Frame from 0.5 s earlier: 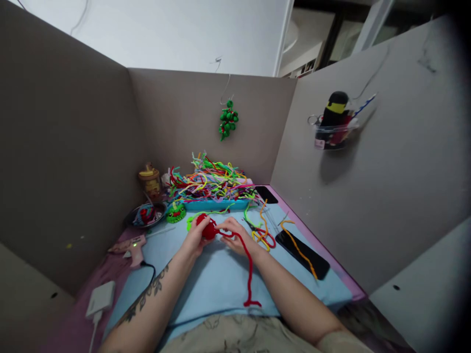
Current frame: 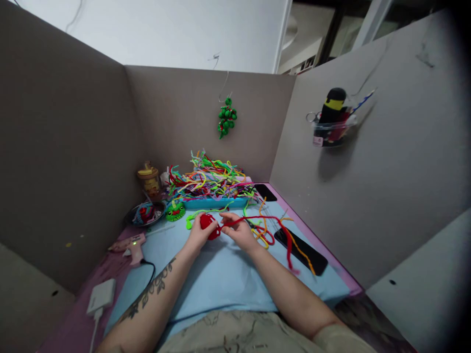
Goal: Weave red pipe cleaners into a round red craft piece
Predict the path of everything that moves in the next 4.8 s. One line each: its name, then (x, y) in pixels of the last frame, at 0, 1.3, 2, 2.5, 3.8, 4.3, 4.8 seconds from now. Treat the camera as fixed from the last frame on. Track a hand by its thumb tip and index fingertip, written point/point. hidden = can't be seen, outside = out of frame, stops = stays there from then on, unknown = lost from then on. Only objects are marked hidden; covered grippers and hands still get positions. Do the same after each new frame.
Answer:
round red woven pipe cleaner piece: (210, 227) (215, 223) (215, 228) (215, 245) (216, 239) (217, 254) (217, 256)
left hand: (217, 220)/(207, 213) (223, 232)/(213, 209) (226, 240)/(219, 213) (198, 264)/(224, 226) (221, 249)/(225, 225) (214, 253)/(229, 242) unknown
right hand: (221, 228)/(220, 217) (222, 226)/(225, 229) (237, 216)/(235, 207) (247, 213)/(241, 209) (240, 213)/(236, 213) (239, 224)/(230, 232) (233, 232)/(226, 240)

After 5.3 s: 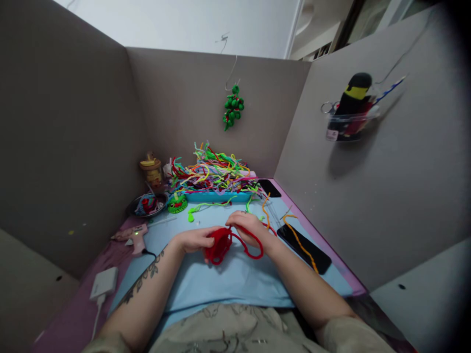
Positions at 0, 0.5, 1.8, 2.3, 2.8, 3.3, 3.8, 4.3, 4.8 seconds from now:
round red woven pipe cleaner piece: (218, 245) (219, 243) (219, 218) (222, 217) (221, 218) (221, 226) stops
left hand: (214, 244)/(229, 238) (214, 244)/(227, 236) (214, 211)/(214, 207) (214, 214)/(210, 213) (216, 218)/(211, 217) (203, 219)/(209, 211) (223, 236)/(224, 235) (224, 229)/(218, 231) (223, 233)/(217, 234)

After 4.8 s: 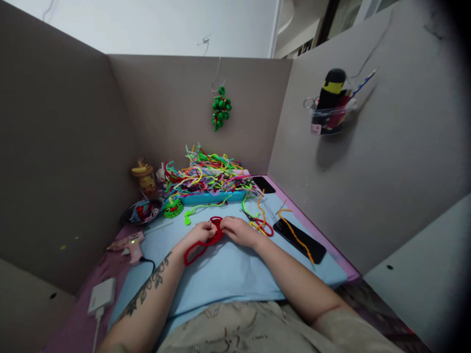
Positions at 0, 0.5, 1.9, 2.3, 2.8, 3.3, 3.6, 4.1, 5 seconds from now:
round red woven pipe cleaner piece: (216, 230) (219, 229) (213, 220) (211, 215) (215, 222) (215, 227) (215, 226) (216, 226) (214, 221)
left hand: (219, 234)/(214, 235) (223, 233)/(219, 230) (214, 222)/(213, 217) (206, 218)/(203, 213) (216, 225)/(214, 221) (219, 232)/(219, 228) (219, 229)/(219, 226) (221, 230)/(219, 227) (217, 227)/(214, 219)
right hand: (224, 231)/(220, 233) (224, 229)/(220, 229) (236, 211)/(237, 213) (261, 198)/(261, 200) (229, 217)/(226, 210) (223, 223)/(222, 229) (224, 223)/(219, 223) (224, 223)/(220, 224) (231, 213)/(230, 212)

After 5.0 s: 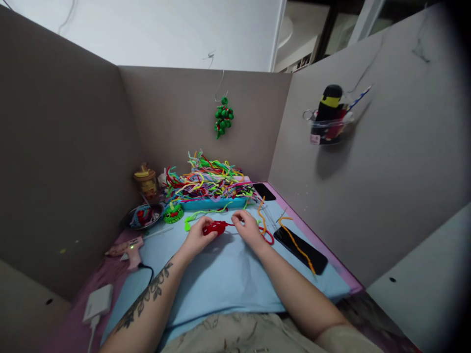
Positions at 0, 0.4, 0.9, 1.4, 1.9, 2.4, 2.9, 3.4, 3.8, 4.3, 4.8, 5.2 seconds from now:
round red woven pipe cleaner piece: (215, 227) (210, 224) (216, 232) (218, 236) (220, 237) (221, 239) (218, 232) (215, 231) (218, 226) stops
left hand: (218, 234)/(214, 225) (211, 227)/(208, 219) (213, 231)/(212, 224) (211, 232)/(212, 224) (218, 236)/(218, 224) (223, 241)/(222, 227) (218, 233)/(216, 220) (215, 232)/(212, 220) (213, 224)/(207, 211) (224, 236)/(209, 208) (223, 240)/(211, 208) (221, 238)/(212, 210)
right hand: (232, 220)/(231, 219) (239, 220)/(237, 223) (229, 227)/(223, 220) (228, 233)/(225, 229) (225, 229)/(225, 226) (223, 230)/(225, 228) (225, 229)/(226, 226) (229, 230)/(226, 227) (225, 226)/(225, 219) (221, 230)/(222, 224) stops

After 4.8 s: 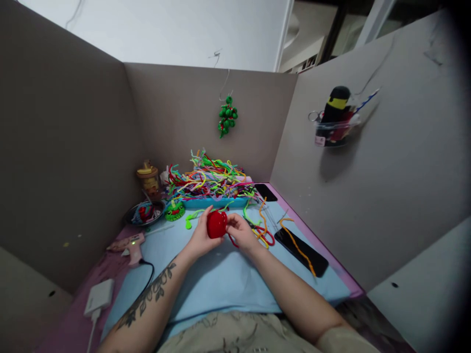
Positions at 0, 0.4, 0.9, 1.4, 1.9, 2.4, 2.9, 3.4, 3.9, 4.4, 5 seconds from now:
round red woven pipe cleaner piece: (216, 225) (215, 224) (219, 226) (221, 228) (222, 229) (216, 227) (212, 226) (210, 224) (205, 220) (214, 227) (215, 228)
left hand: (223, 238)/(213, 207) (222, 236)/(213, 209) (225, 240)/(217, 209) (226, 243)/(223, 213) (230, 242)/(223, 213) (223, 235)/(219, 212) (220, 230)/(214, 209) (218, 228)/(211, 209) (214, 224)/(205, 206) (220, 231)/(217, 212) (221, 234)/(220, 213)
right hand: (224, 227)/(227, 223) (224, 227)/(224, 225) (226, 224)/(230, 220) (228, 222)/(230, 218) (226, 225)/(234, 219) (221, 232)/(223, 226) (222, 236)/(221, 230) (225, 228)/(224, 227) (224, 242)/(226, 244) (220, 228)/(220, 226) (222, 231)/(221, 233)

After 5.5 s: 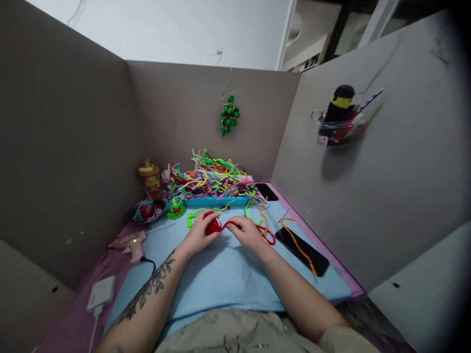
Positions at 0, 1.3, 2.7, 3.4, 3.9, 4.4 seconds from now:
round red woven pipe cleaner piece: (213, 226) (217, 226) (220, 223) (222, 237) (223, 229) (222, 238)
left hand: (218, 233)/(220, 215) (226, 233)/(220, 213) (212, 219)/(214, 214) (224, 246)/(225, 239) (222, 232)/(223, 224) (222, 234)/(223, 233)
right hand: (227, 224)/(225, 229) (224, 226)/(224, 228) (230, 223)/(231, 219) (228, 231)/(228, 234) (234, 224)/(233, 226) (231, 228)/(229, 227)

